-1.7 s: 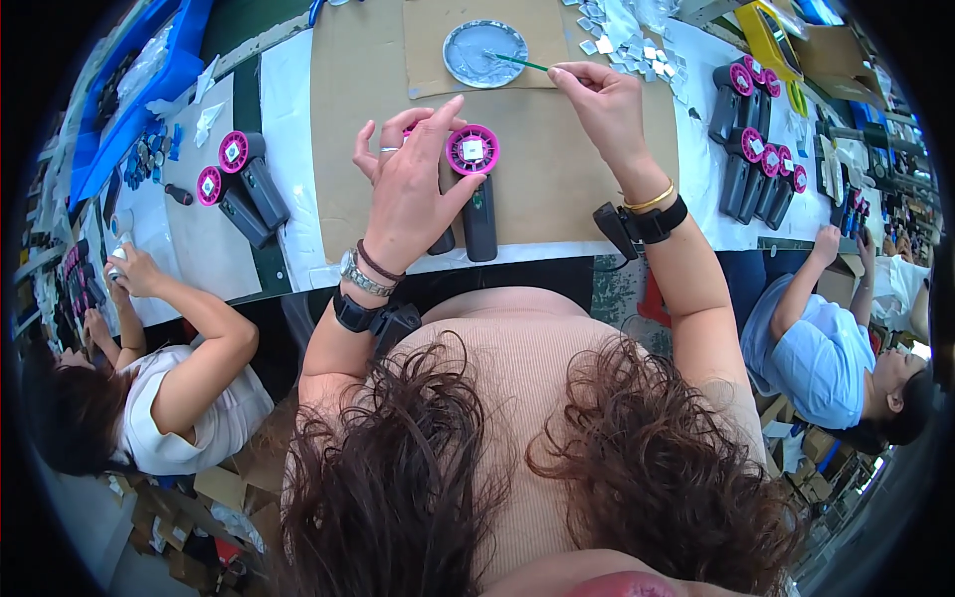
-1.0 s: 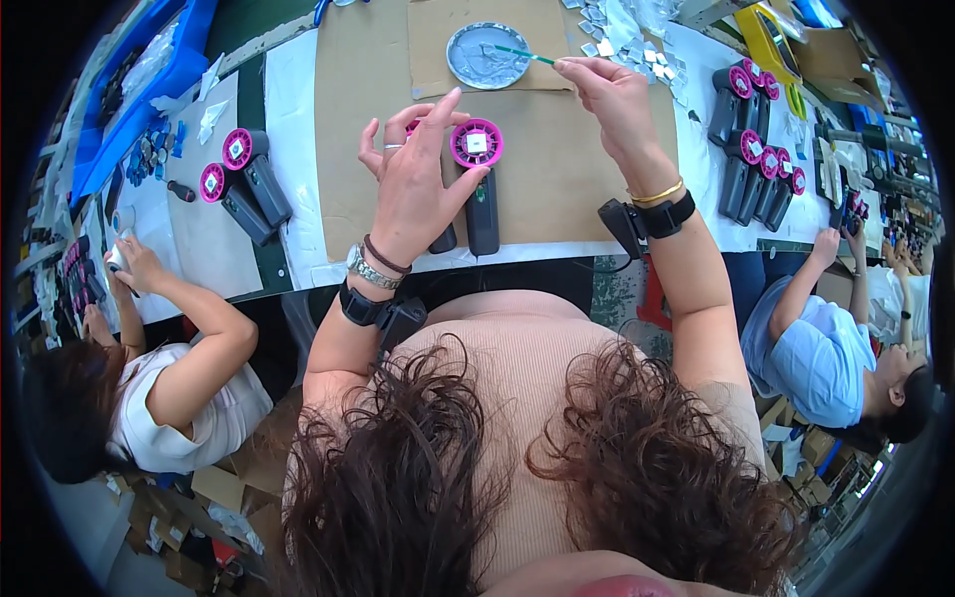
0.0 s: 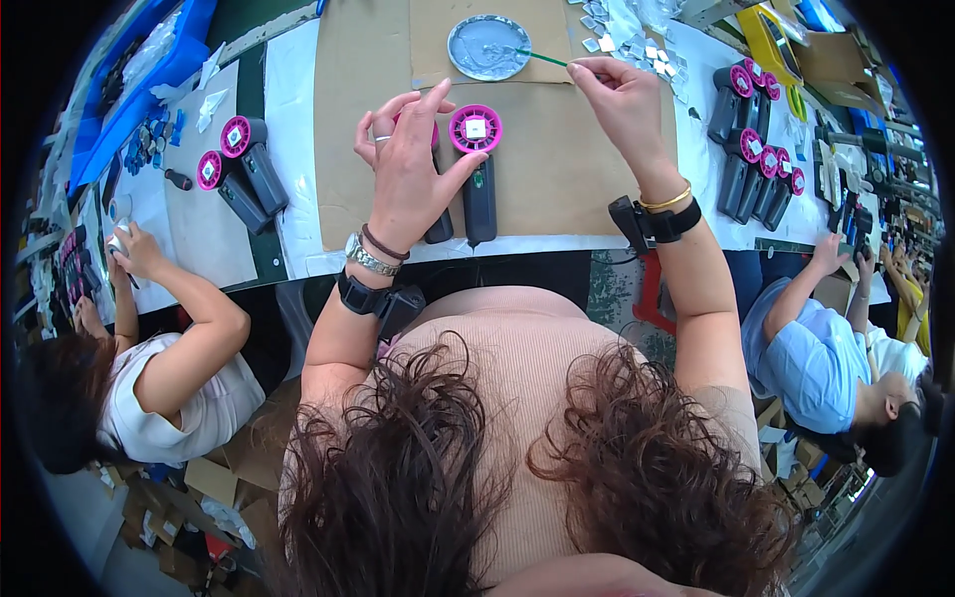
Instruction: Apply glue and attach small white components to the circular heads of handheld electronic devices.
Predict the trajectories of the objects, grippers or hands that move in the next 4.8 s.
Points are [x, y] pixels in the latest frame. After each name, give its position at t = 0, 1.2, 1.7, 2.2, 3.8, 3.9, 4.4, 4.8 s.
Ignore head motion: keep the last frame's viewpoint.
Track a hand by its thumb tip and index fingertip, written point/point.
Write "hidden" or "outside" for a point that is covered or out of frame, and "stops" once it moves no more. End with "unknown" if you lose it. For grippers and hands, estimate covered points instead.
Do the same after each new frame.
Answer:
green glue applicator stick: [542, 57] [550, 34] [547, 95] [517, 136] [542, 69] [543, 65] [533, 59] [546, 44]
left hand: [480, 157]/[450, 85] [478, 158]/[445, 88] [479, 156]/[443, 87] [479, 156]/[446, 84] [468, 161]/[433, 92] [465, 161]/[427, 92] [423, 163]/[384, 103] [417, 158]/[385, 101]
right hand: [571, 68]/[570, 62] [601, 56]/[588, 50] [603, 115]/[585, 105] [561, 149]/[557, 141] [585, 86]/[578, 84] [584, 80]/[578, 78] [561, 67]/[561, 67] [583, 62]/[573, 60]

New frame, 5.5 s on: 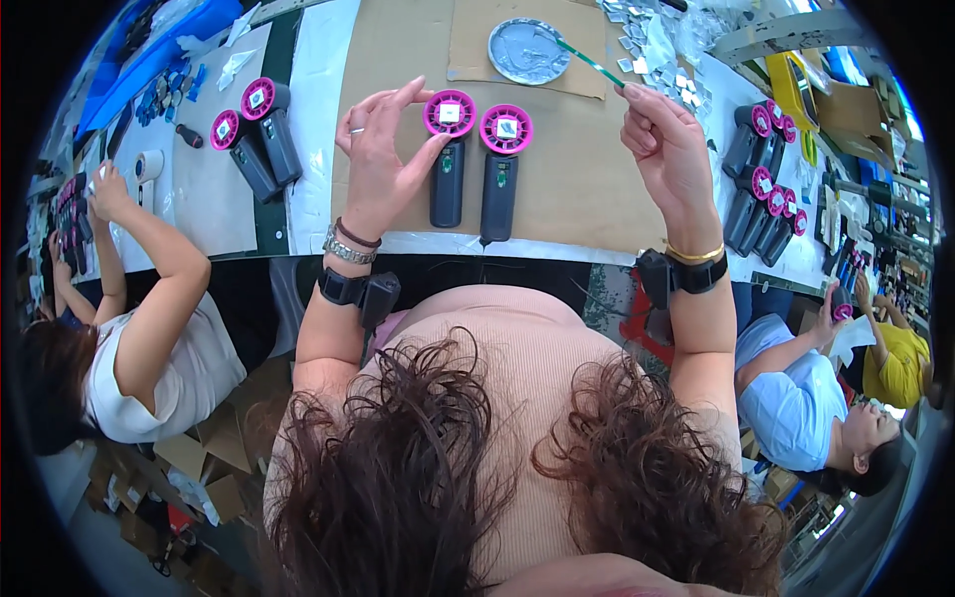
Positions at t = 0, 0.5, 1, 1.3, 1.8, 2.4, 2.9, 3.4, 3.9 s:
green glue applicator stick: [589, 61] [502, 116] [486, 139] [488, 142] [493, 131] [561, 59] [556, 84] stops
right hand: [634, 92]/[615, 85] [546, 137]/[541, 126] [532, 184]/[511, 166] [532, 188]/[512, 169] [533, 168]/[521, 153] [584, 96]/[582, 79] [605, 139]/[604, 126] [649, 98]/[650, 88] [656, 44]/[662, 43]

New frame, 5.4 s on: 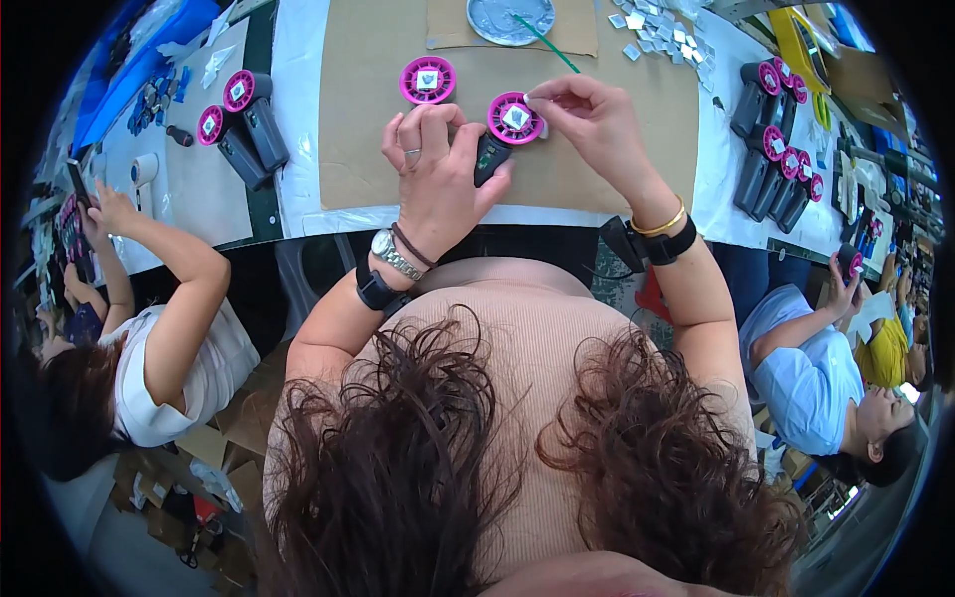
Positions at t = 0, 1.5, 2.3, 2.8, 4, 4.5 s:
black handheld fan with pink head: [494, 151] [309, 99] stops
black handheld fan with pink head: [428, 107] [275, 115] stops
black handheld fan with pink head: [757, 166] [757, 166] [736, 171] [510, 147] [530, 162] [459, 164]
black handheld fan with pink head: [773, 182] [773, 182] [762, 185] [549, 123] [558, 134] [497, 148]
black handheld fan with pink head: [754, 99] [754, 99] [754, 99] [754, 99] [754, 88] [609, 171]
black handheld fan with pink head: [776, 94] [776, 94] [776, 94] [776, 94] [777, 101] [639, 147]
left hand: [502, 166]/[479, 138] [409, 102]/[399, 119] [484, 125]/[470, 123] [496, 146]/[475, 88] [541, 118]/[512, 57] [486, 130]/[490, 69]
right hand: [542, 103]/[538, 94] [731, 71]/[725, 72] [713, 176]/[740, 171] [520, 170]/[538, 135] [736, 95]/[760, 100] [591, 192]/[618, 163]

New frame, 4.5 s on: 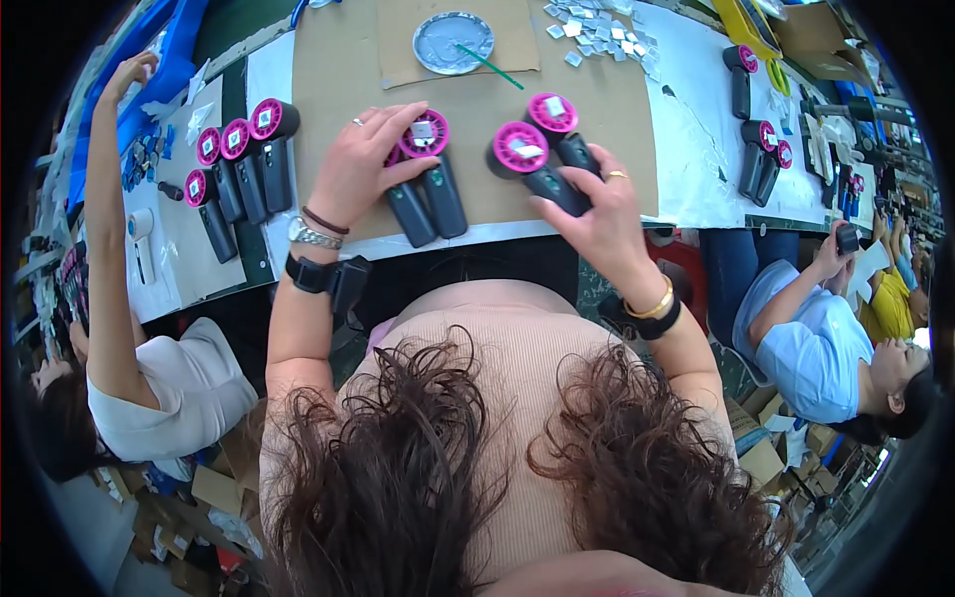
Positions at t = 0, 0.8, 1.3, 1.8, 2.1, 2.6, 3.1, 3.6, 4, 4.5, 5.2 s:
green glue applicator stick: [491, 66] [491, 66] [481, 63] [497, 42] [496, 47] [484, 48] [492, 25] [493, 22] [503, 19] [509, 104] [492, 123]
black handheld fan with pink head: [401, 193] [337, 188] stops
black handheld fan with pink head: [436, 173] [370, 164] stops
black handheld fan with pink head: [542, 173] [410, 155] [406, 147] stops
black handheld fan with pink head: [570, 143] [461, 150] stops
left hand: [430, 159]/[422, 101] [405, 140]/[406, 102] [467, 136]/[469, 96] [475, 134]/[473, 116] [470, 136]/[470, 124] [459, 138]/[466, 133] [464, 135]/[468, 128] [462, 141]/[467, 126] [456, 145]/[461, 124] [449, 142]/[453, 128] [451, 141]/[452, 128]
right hand: [541, 200]/[564, 168] [467, 204]/[460, 174] [500, 79]/[512, 57] [523, 47]/[531, 45] [520, 51]/[527, 51] [511, 49]/[514, 51] [523, 34]/[519, 36] [531, 28]/[525, 31] [555, 31]/[540, 33] [555, 119]/[553, 110] [521, 142]/[520, 133]

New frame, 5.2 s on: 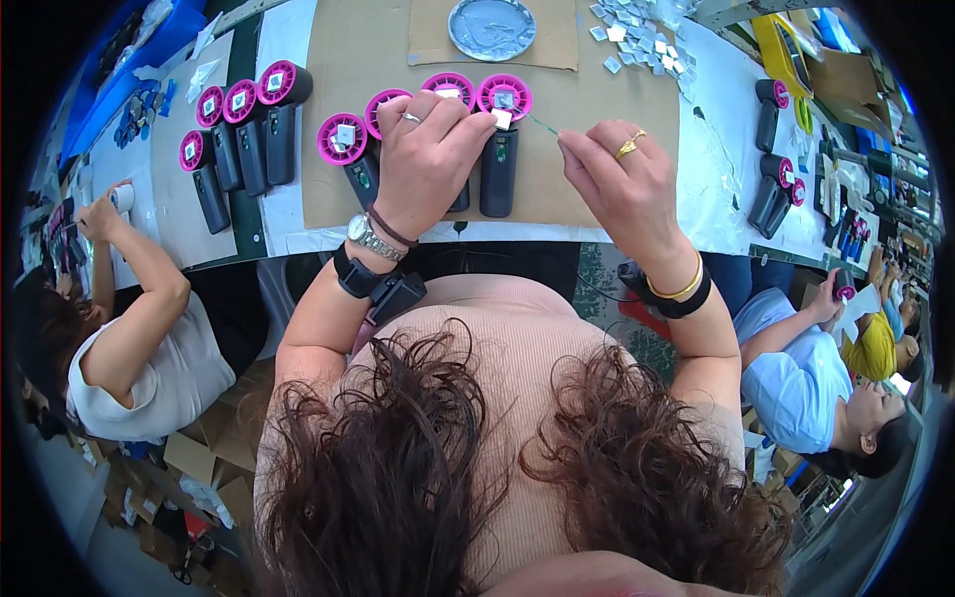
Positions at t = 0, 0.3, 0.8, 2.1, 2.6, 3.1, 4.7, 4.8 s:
green glue applicator stick: [542, 124] [548, 122] [550, 124] [543, 139] [565, 86] [548, 43] [551, 33] [553, 32]
right hand: [565, 147]/[568, 140] [569, 145]/[571, 135] [573, 146]/[575, 134] [586, 166]/[578, 154] [598, 121]/[602, 112] [571, 51]/[575, 50] [592, 52]/[579, 51] [593, 53]/[579, 51]

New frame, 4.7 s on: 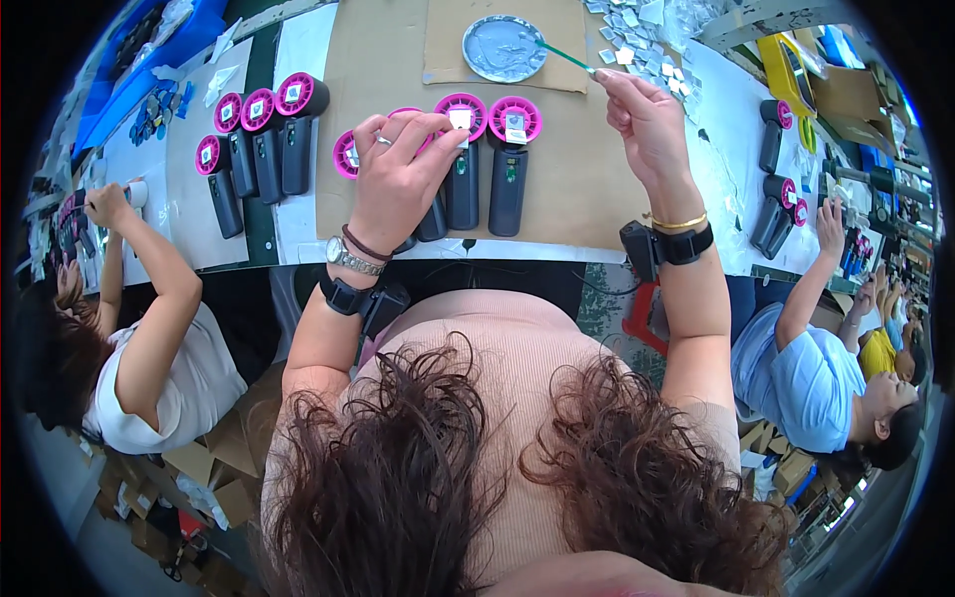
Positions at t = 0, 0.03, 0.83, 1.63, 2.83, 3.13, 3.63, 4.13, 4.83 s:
green glue applicator stick: [566, 55] [568, 55] [489, 137] [499, 150] [562, 74] [563, 65] [552, 59] [544, 55] [576, 42]
left hand: [455, 152]/[462, 133] [455, 152]/[461, 133] [452, 153]/[453, 142] [448, 149]/[448, 141] [414, 143]/[405, 116] [416, 145]/[414, 128] [421, 145]/[422, 131] [415, 160]/[427, 141] [407, 157]/[418, 140]
right hand: [605, 75]/[591, 74] [606, 77]/[592, 74] [526, 167]/[514, 150] [538, 175]/[528, 163] [600, 98]/[594, 89] [588, 76]/[590, 73] [576, 68]/[578, 65] [577, 66]/[574, 65] [613, 68]/[602, 63]

